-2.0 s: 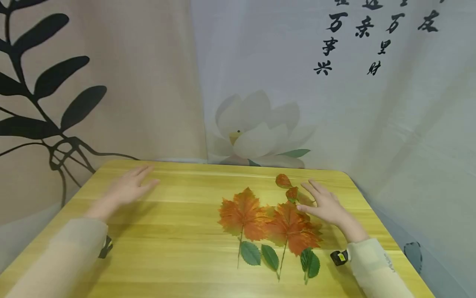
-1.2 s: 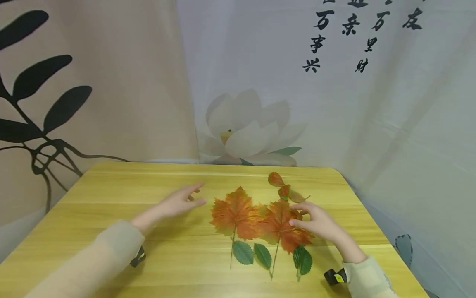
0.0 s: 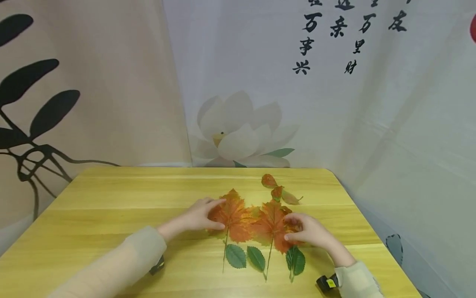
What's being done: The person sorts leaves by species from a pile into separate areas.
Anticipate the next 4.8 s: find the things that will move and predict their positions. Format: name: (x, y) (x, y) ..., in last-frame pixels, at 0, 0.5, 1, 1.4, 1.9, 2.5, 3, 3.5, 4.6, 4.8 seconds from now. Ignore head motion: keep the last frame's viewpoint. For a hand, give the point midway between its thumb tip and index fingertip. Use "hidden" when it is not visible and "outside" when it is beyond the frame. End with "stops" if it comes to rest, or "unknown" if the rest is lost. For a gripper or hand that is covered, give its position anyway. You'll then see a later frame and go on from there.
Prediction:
left hand: (221, 212) (225, 214) (226, 216) (225, 216) (225, 216) (220, 233) (212, 231) (206, 231) (206, 226) (211, 221)

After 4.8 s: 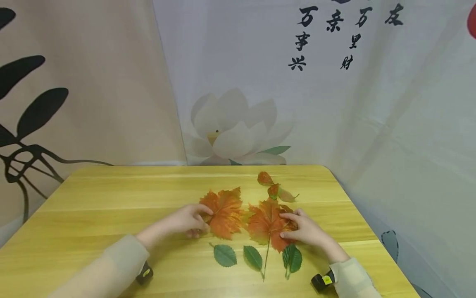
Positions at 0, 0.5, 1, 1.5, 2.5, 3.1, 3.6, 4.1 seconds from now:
orange maple leaf: (222, 213) (221, 213) (192, 192) (135, 178) (116, 194) stops
left hand: (207, 221) (205, 221) (175, 202) (121, 192) (100, 205) (105, 193) (102, 198) (103, 198)

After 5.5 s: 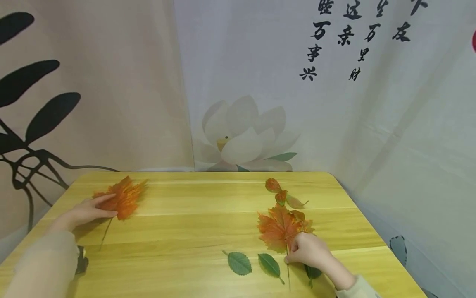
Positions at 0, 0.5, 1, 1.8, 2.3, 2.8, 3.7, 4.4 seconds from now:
orange maple leaf: (283, 229) (283, 229) (277, 230) (286, 221) (282, 221) (274, 206) (205, 187) (166, 196)
right hand: (288, 258) (294, 256) (293, 259) (287, 241) (286, 240) (272, 227) (200, 205) (157, 210)

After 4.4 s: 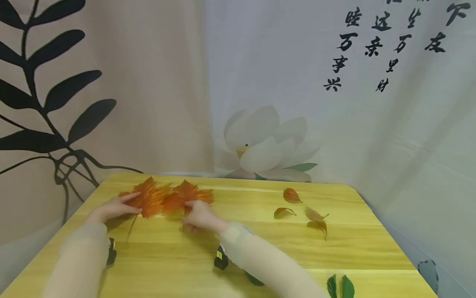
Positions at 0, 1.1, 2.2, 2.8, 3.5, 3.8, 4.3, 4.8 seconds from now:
orange maple leaf: (147, 198) (143, 198) (138, 202) stops
left hand: (137, 201) (132, 201) (147, 189) (208, 193) (275, 199) (284, 202) (286, 207) (283, 207)
right hand: (178, 212) (181, 215) (204, 208) (278, 202) (311, 198) (309, 202) (309, 209) (307, 213)

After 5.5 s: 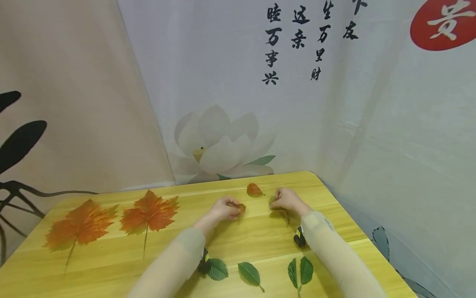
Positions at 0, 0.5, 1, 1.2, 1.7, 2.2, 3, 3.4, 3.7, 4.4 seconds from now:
small red-orange leaf: (239, 209) (238, 210) (237, 210) (237, 210) (231, 197) (210, 189) (201, 196) stops
small orange leaf with pale underside: (274, 202) (278, 203) (278, 204) (279, 205) (278, 204) (279, 204) (280, 204) (279, 204) (279, 203) (266, 188)
left hand: (236, 208) (235, 208) (234, 207) (234, 207) (227, 192) (206, 185) (197, 191) (198, 193) stops
right hand: (270, 204) (269, 196) (276, 200) (277, 200) (276, 200) (276, 201) (276, 201) (276, 201) (277, 200) (263, 183)

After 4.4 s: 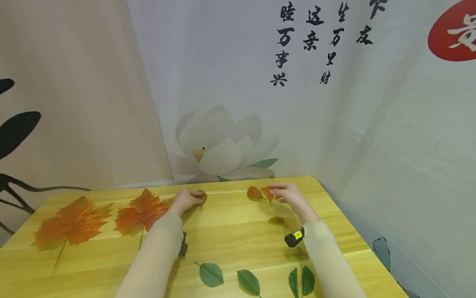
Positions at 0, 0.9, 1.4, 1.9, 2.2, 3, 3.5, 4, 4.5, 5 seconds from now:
small orange leaf with pale underside: (268, 193) (232, 185) (218, 194) (217, 196) (217, 195) stops
left hand: (199, 196) (198, 196) (198, 195) (198, 195) (198, 195) (198, 195) (197, 193) (199, 185) (231, 186) (273, 210)
right hand: (265, 188) (228, 181) (214, 189) (213, 193) (213, 194) (211, 193) (215, 187) (232, 182) (269, 192) (273, 190)

